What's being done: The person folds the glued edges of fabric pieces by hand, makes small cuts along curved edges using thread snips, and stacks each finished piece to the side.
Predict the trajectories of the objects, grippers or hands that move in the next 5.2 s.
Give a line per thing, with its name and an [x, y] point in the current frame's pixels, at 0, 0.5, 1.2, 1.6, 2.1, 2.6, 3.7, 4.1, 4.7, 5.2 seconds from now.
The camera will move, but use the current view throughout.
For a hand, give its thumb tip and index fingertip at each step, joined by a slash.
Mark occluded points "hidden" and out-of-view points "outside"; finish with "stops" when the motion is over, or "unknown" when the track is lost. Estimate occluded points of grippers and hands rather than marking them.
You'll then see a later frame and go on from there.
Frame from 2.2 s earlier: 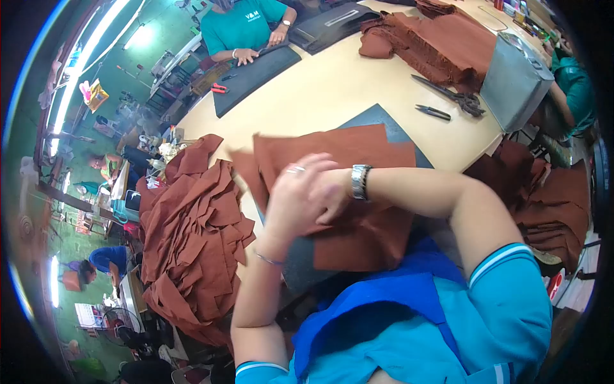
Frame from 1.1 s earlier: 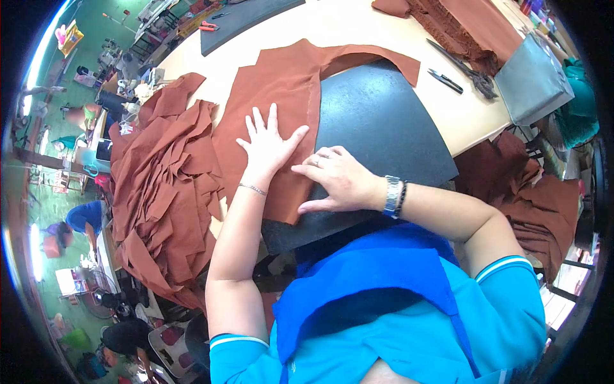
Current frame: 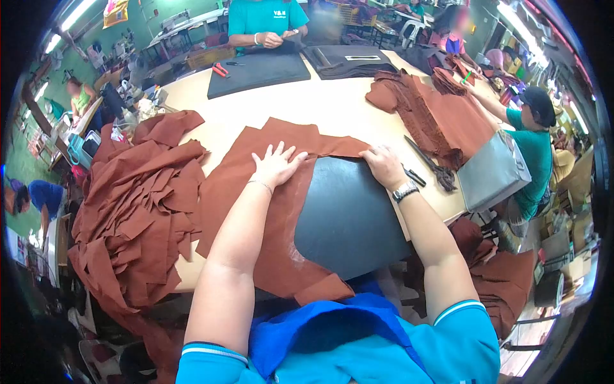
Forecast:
rust-brown fabric piece with curved glued edge: [259, 187] [263, 196] [252, 198] [262, 187] [267, 187] [262, 185] [259, 186] [268, 190] [261, 184] [258, 182]
small black thread snips: [414, 177] [413, 174] [294, 266] [297, 255] [300, 240] [304, 225] [304, 227] [330, 214] [344, 174] [340, 170]
left hand: [306, 155]/[292, 144] [304, 203]/[288, 174] [230, 263]/[216, 270] [269, 255]/[262, 255] [279, 242]/[274, 230] [263, 240]/[256, 223] [262, 241]/[255, 223] [273, 276]/[269, 254] [315, 183]/[312, 180] [313, 180]/[311, 179]
right hand: [368, 159]/[363, 155] [410, 177]/[410, 163] [290, 280]/[300, 261] [300, 234]/[297, 236] [298, 248]/[295, 243] [297, 218]/[295, 237] [298, 222]/[302, 239] [325, 202]/[325, 218] [342, 164]/[336, 178] [340, 159]/[332, 172]

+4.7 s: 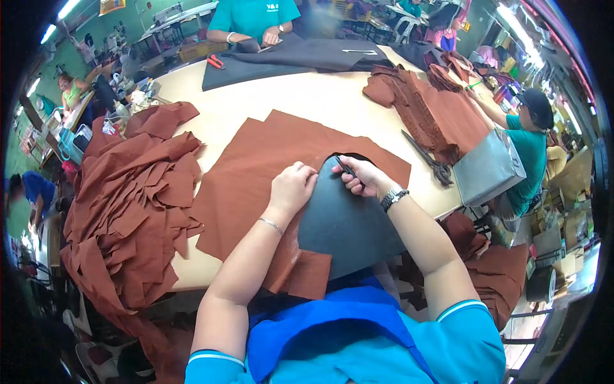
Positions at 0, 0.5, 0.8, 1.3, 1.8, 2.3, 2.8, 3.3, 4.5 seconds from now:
rust-brown fabric piece with curved glued edge: [259, 178] [256, 175] [255, 175] [256, 174] [257, 173] [259, 182] [254, 198] [274, 245] [287, 244]
small black thread snips: [345, 167] [341, 163] [340, 164] [339, 167] [334, 165] [425, 174] [432, 181] stops
right hand: [342, 157]/[336, 171] [339, 152]/[332, 165] [340, 156]/[332, 169] [338, 156]/[330, 169] [336, 154]/[328, 167] [418, 170]/[427, 163] [353, 214]/[358, 181] [406, 195]/[408, 187] [349, 223]/[341, 210]

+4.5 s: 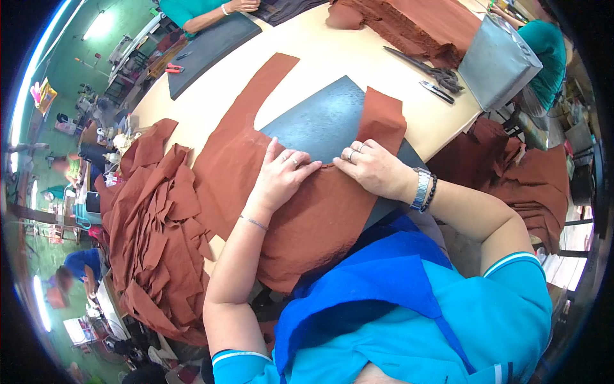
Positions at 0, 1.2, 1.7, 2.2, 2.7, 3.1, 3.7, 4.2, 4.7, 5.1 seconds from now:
rust-brown fabric piece with curved glued edge: [293, 216] [286, 207] [329, 180] [346, 183] [348, 189] [344, 194] [345, 195] [339, 198] [339, 196] [334, 193]
left hand: [304, 169]/[315, 166] [258, 151]/[257, 133] [314, 222]/[298, 174] [307, 156]/[296, 139] [300, 164]/[300, 157] [299, 168]/[299, 159] [288, 199]/[288, 190] [277, 214]/[279, 206] [259, 222]/[265, 216] [251, 224]/[256, 219]
right hand: [351, 173]/[337, 160] [366, 186]/[366, 172] [332, 92]/[323, 76] [326, 138]/[312, 126] [323, 163]/[309, 140] [314, 180]/[303, 149] [313, 186]/[303, 149] [305, 222]/[291, 188] [302, 238]/[281, 203] [298, 244]/[273, 209]

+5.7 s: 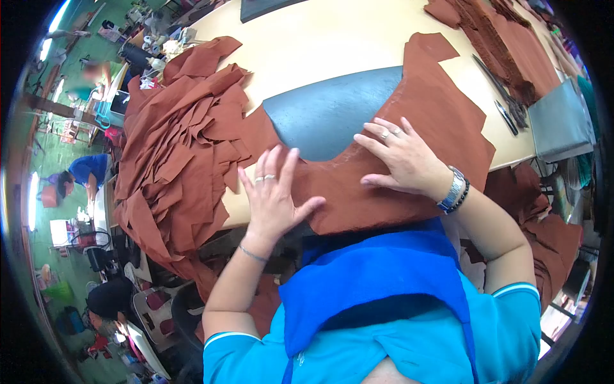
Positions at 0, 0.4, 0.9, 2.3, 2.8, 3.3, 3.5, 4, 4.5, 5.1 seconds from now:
rust-brown fabric piece with curved glued edge: [393, 178] [342, 185] [144, 292] [256, 299] hidden hidden hidden hidden hidden hidden
rust-brown fabric piece with curved glued edge: [201, 59] [201, 59] [201, 59] [201, 59] [199, 60] [266, 5] [356, 42] [421, 54] [404, 46] [393, 39]
small black thread snips: [507, 117] [507, 117] [507, 117] [507, 117] [507, 117] [507, 117] [507, 117] [507, 117] [500, 110] [441, 87]
left hand: [319, 194]/[290, 160] [268, 194]/[267, 190] [115, 336]/[115, 328] [187, 92]/[176, 89] [213, 66]/[200, 64] [357, 110]/[356, 90] [405, 215]/[408, 207] [328, 85]/[296, 60] [298, 72]/[285, 68] [283, 87]/[281, 76]
right hand: [365, 183]/[361, 138] [324, 183]/[322, 131] [362, 111]/[356, 91] [355, 123]/[352, 108] [355, 118]/[353, 107] [406, 64]/[367, 71] [414, 62]/[367, 74] [458, 117]/[427, 113] [507, 121]/[506, 109] [434, 94]/[441, 80]

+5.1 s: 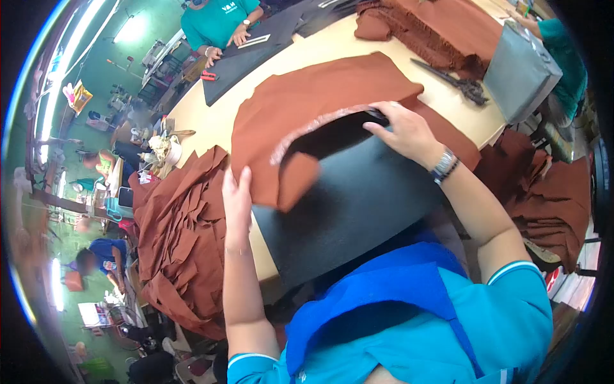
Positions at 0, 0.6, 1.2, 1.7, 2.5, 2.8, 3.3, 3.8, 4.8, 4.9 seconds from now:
rust-brown fabric piece with curved glued edge: [317, 94] [281, 150] [277, 148] [276, 150] [275, 158] [276, 156] [271, 154] stops
small black thread snips: [376, 115] [327, 151] [315, 186] [315, 189] [317, 188] [315, 179] [365, 146] [355, 141] stops
left hand: [246, 168]/[244, 158] [289, 212]/[284, 197] [285, 222]/[283, 211] [284, 221]/[283, 211] [293, 230]/[281, 213] [263, 227]/[261, 225] [323, 153]/[321, 152] [317, 150]/[315, 150] stops
right hand: [370, 125]/[376, 108] [323, 154]/[319, 151] [306, 177]/[303, 193] [306, 179]/[306, 196] [312, 182]/[315, 199] [312, 191]/[314, 173] [360, 134]/[353, 148] [351, 130]/[345, 143] [345, 130]/[341, 144] [349, 127]/[345, 142]

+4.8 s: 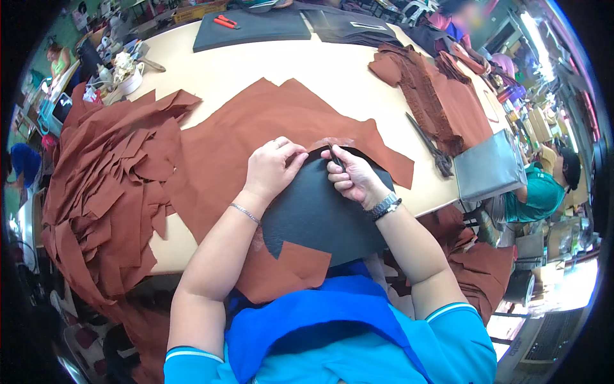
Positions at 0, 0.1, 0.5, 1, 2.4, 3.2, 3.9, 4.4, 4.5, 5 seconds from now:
rust-brown fabric piece with curved glued edge: [248, 134] [250, 133] [250, 137] [252, 166] [280, 220] [273, 219] [275, 218] [330, 215] [335, 212] [341, 221]
small black thread snips: [337, 159] [340, 162] [416, 141] [421, 150] stops
left hand: [303, 154]/[301, 152] [303, 155]/[301, 151] [266, 216]/[275, 160] [270, 203]/[253, 152] [301, 174]/[311, 173] [279, 163]/[287, 164] [273, 158]/[283, 156] [296, 237]/[298, 196] [309, 243]/[316, 199] [313, 188]/[313, 174]
right hand: [335, 147]/[324, 158] [343, 146]/[332, 158] [408, 138]/[414, 128] [365, 189]/[367, 166] [345, 183]/[336, 173] [330, 188]/[321, 175] [337, 191]/[332, 183] [382, 125]/[381, 109] [360, 134]/[359, 118] [340, 168]/[334, 153]

